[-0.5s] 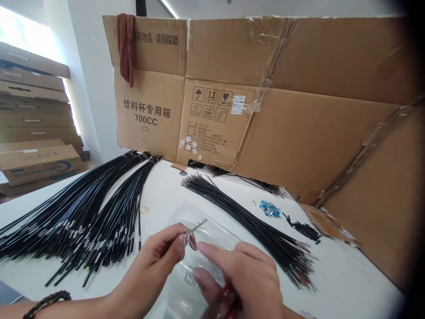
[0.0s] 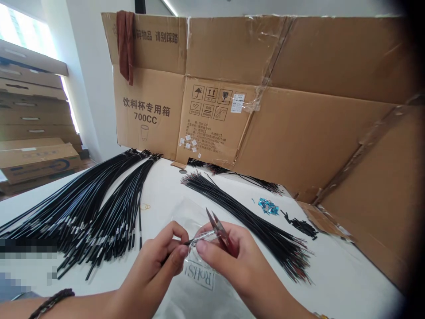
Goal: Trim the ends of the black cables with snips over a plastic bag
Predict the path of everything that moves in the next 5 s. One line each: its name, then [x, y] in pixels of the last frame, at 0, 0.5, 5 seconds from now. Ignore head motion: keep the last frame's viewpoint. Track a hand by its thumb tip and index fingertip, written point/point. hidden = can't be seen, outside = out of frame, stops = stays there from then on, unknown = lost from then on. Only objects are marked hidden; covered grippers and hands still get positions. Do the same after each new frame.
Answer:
black cable: [167, 258] [178, 250] [125, 307]
red-handled thread snips: [222, 235] [211, 221] [190, 270]
left hand: [184, 242]/[184, 256] [177, 245]/[177, 273] [174, 230]/[174, 249]
right hand: [191, 243]/[198, 247] [188, 254]/[203, 249] [191, 237]/[183, 226]

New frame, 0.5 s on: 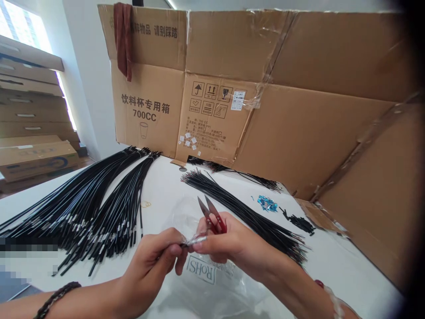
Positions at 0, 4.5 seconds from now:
black cable: [182, 245] [131, 301]
red-handled thread snips: [214, 218] [194, 265]
left hand: [180, 241]/[180, 268] [177, 227]/[176, 245]
right hand: [192, 250]/[206, 245] [195, 233]/[187, 223]

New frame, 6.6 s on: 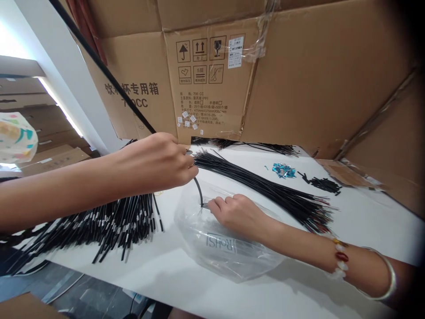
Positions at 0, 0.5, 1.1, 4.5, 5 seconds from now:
black cable: [148, 126] [146, 133] [131, 131] [134, 139] [137, 135]
left hand: [174, 159]/[173, 175] [171, 163]/[171, 175] [168, 166]/[167, 178] [175, 179]/[174, 186] unknown

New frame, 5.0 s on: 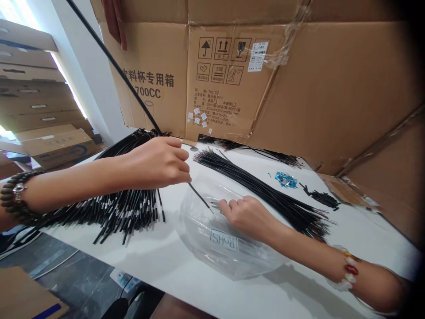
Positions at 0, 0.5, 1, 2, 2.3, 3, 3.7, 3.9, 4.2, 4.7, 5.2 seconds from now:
black cable: [159, 123] [163, 118] [167, 113] [172, 115] [177, 119] [171, 120] [167, 121] [167, 121] [169, 123] [165, 131] [161, 129]
red-handled thread snips: [218, 205] [216, 210] [216, 213] [215, 210] [217, 210] [215, 210] [215, 211] [215, 211] [214, 210] [212, 214] [216, 212]
right hand: [237, 206]/[230, 212] [231, 208]/[224, 209] [225, 207]/[222, 210] [227, 206]/[222, 208] [230, 206]/[227, 211] [228, 207]/[222, 208] [224, 209]/[220, 209] [224, 209]/[221, 210] [226, 208]/[221, 209] [226, 214]/[221, 215] [230, 209]/[224, 210]

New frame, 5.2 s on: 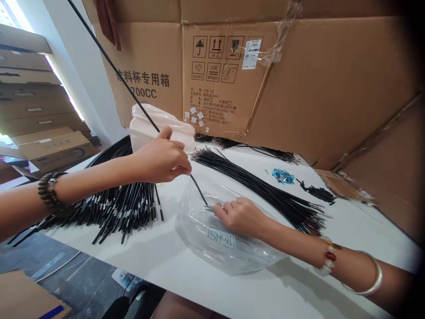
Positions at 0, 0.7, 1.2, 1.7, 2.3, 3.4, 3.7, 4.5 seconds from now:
red-handled thread snips: [214, 209] [213, 208] [212, 209] [213, 209] [214, 211] [210, 206] [211, 205] [223, 216]
left hand: [189, 169]/[185, 176] [184, 173]/[179, 178] [186, 175]/[180, 180] [186, 171]/[181, 176] [185, 167]/[180, 172] [185, 170]/[172, 175] [185, 170]/[172, 175] [191, 175]/[176, 180]
right hand: [227, 206]/[221, 208] [222, 206]/[218, 207] [220, 206]/[217, 207] [223, 206]/[220, 207] [220, 207]/[220, 209] [220, 204]/[216, 204] [220, 203]/[217, 204] [220, 212]/[230, 223]

